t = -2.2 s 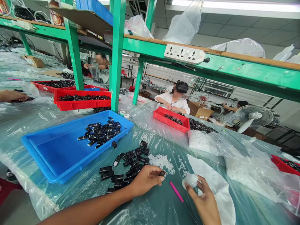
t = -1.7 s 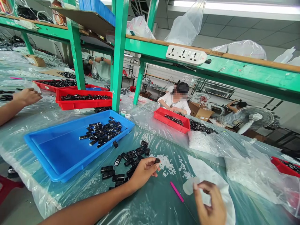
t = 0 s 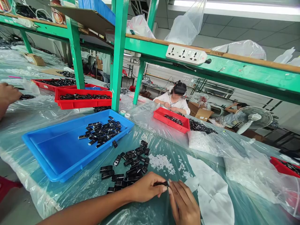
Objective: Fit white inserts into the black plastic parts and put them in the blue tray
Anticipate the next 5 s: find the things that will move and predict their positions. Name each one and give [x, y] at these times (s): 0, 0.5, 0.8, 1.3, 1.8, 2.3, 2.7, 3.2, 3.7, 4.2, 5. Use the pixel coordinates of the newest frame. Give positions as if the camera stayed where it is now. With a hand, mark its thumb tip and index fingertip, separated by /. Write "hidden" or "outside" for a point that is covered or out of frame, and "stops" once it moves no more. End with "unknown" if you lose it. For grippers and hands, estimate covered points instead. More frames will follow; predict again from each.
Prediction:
black plastic part: [163, 184] [159, 169] [160, 171] [167, 182] [167, 183] [168, 184] [168, 184] [167, 182] [168, 183] [165, 184] [164, 183]
left hand: [171, 189]/[161, 197] [165, 171]/[163, 180] [165, 173]/[164, 181] [171, 187]/[172, 193] [171, 189]/[173, 195] [171, 190]/[173, 194] [172, 190]/[173, 195] [171, 188]/[172, 195] [172, 189]/[172, 195] [170, 188]/[167, 196] [171, 188]/[169, 197]
right hand: [171, 193]/[167, 182] [169, 185]/[167, 171] [166, 183]/[162, 175] [176, 184]/[174, 178] [174, 185]/[172, 179] [174, 185]/[172, 178] [173, 187]/[171, 180] [173, 186]/[171, 180] [175, 184]/[174, 178] [173, 186]/[173, 181] [173, 188]/[171, 180]

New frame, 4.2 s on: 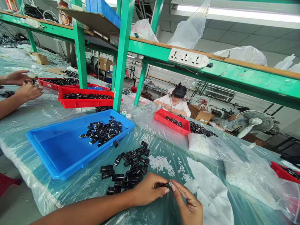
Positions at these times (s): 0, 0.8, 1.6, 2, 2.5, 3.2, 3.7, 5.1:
pink-handled tool: hidden hidden hidden [175, 196] [182, 207] [182, 206] [178, 197] [178, 197]
black plastic part: [165, 185] [164, 185] [167, 188] [157, 160] [117, 126] hidden hidden hidden
black plastic part: hidden hidden hidden hidden hidden [139, 153] [159, 168] [160, 168]
left hand: [170, 190]/[167, 198] [171, 189]/[168, 199] [167, 174]/[174, 195] [161, 159]/[162, 163] [120, 127]/[119, 116] [135, 155]/[143, 151] [159, 166]/[166, 163] [159, 162]/[164, 168]
right hand: [173, 187]/[172, 182] [173, 190]/[171, 181] [174, 187]/[173, 182] [178, 189]/[175, 185] [172, 195]/[169, 192] [175, 200]/[171, 192] [199, 186]/[201, 174] [191, 182]/[186, 175]

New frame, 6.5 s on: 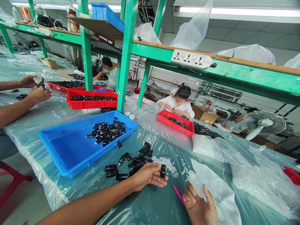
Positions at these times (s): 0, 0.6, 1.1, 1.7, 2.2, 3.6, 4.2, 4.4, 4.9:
translucent squeeze bottle: [196, 184] [189, 184] [186, 189] [186, 192] [186, 193] [185, 193] [188, 192] [189, 193] [186, 195]
black plastic part: [163, 171] [164, 178] [162, 180] [163, 182] [163, 182] [163, 182] [162, 181] [162, 181] [163, 183]
left hand: [162, 164]/[167, 169] [169, 183]/[172, 179] [168, 187]/[172, 182] [169, 191]/[170, 184] [169, 190]/[169, 184] [166, 191]/[168, 184] [168, 191]/[170, 184] stops
right hand: [202, 184]/[199, 192] [194, 182]/[191, 194] [189, 184]/[184, 184] [187, 188]/[187, 186] [186, 189]/[186, 187] [186, 190]/[186, 187] [191, 187]/[189, 186] [191, 188]/[189, 186] [185, 193]/[186, 188]

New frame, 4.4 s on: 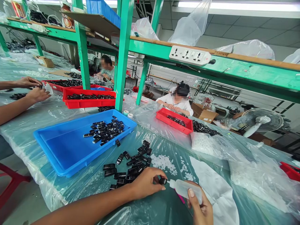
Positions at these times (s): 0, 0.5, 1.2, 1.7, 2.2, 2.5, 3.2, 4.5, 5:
translucent squeeze bottle: [187, 190] [184, 192] [184, 193] [184, 195] [185, 194] [184, 194] [190, 185] [193, 183] [193, 183]
black plastic part: [160, 179] [162, 181] [161, 181] [161, 180] [161, 181] [161, 181] [162, 180] [168, 195] [167, 198]
left hand: [167, 190]/[168, 183] [167, 191]/[167, 184] [166, 191]/[166, 184] [166, 191]/[167, 182] [167, 188]/[171, 184] [167, 190]/[169, 184] [165, 186]/[170, 184] [168, 204]/[174, 200] [167, 206]/[175, 202]
right hand: [190, 186]/[187, 184] [184, 191]/[185, 186] [182, 191]/[184, 187] [182, 193]/[184, 189] [183, 192]/[185, 188] [183, 192]/[185, 188] [200, 186]/[192, 178] [194, 184]/[199, 181] [170, 181]/[168, 171]

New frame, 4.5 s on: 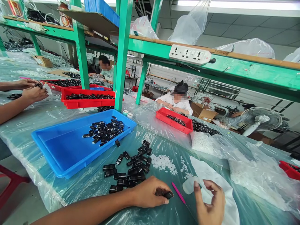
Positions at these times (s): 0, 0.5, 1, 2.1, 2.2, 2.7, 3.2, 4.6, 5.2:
black plastic part: [168, 195] [167, 198] [167, 199] [168, 198] [168, 197] [168, 187] [168, 185] [163, 175] [167, 184]
left hand: [169, 204]/[174, 200] [167, 206]/[175, 203] [167, 206]/[175, 203] [166, 206]/[173, 202] [166, 205]/[173, 201] [171, 196]/[170, 198] [171, 190]/[165, 197] [169, 178]/[167, 186] [172, 189]/[164, 194]
right hand: [194, 184]/[200, 181] [170, 181]/[168, 171] [171, 180]/[168, 173] [170, 181]/[166, 175] [171, 181]/[167, 176] [174, 186]/[173, 180] [174, 188]/[172, 181] [170, 184]/[164, 181] [176, 186]/[174, 181]

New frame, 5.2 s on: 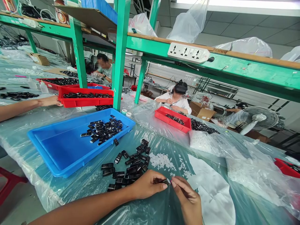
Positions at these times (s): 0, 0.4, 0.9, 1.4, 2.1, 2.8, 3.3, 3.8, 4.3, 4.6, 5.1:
pink-handled tool: hidden hidden [180, 195] [179, 195] [181, 198] hidden hidden hidden [178, 190] [173, 187] [172, 185]
black plastic part: [165, 182] [165, 183] [163, 182] [161, 183] [148, 152] hidden hidden hidden hidden hidden hidden
black plastic part: hidden hidden hidden hidden hidden hidden hidden hidden [151, 179] [155, 193] [155, 196]
left hand: [170, 187]/[162, 192] [170, 188]/[166, 193] [170, 187]/[160, 192] [169, 188]/[162, 196] [155, 154]/[155, 158] unknown
right hand: [174, 184]/[172, 179] [172, 184]/[171, 179] [172, 187]/[170, 180] [171, 188]/[168, 183] [172, 187]/[169, 183] [167, 189]/[164, 185] [164, 190]/[161, 186] [166, 190]/[162, 187] [171, 185]/[168, 179] [167, 182]/[167, 172] [166, 180]/[167, 169]

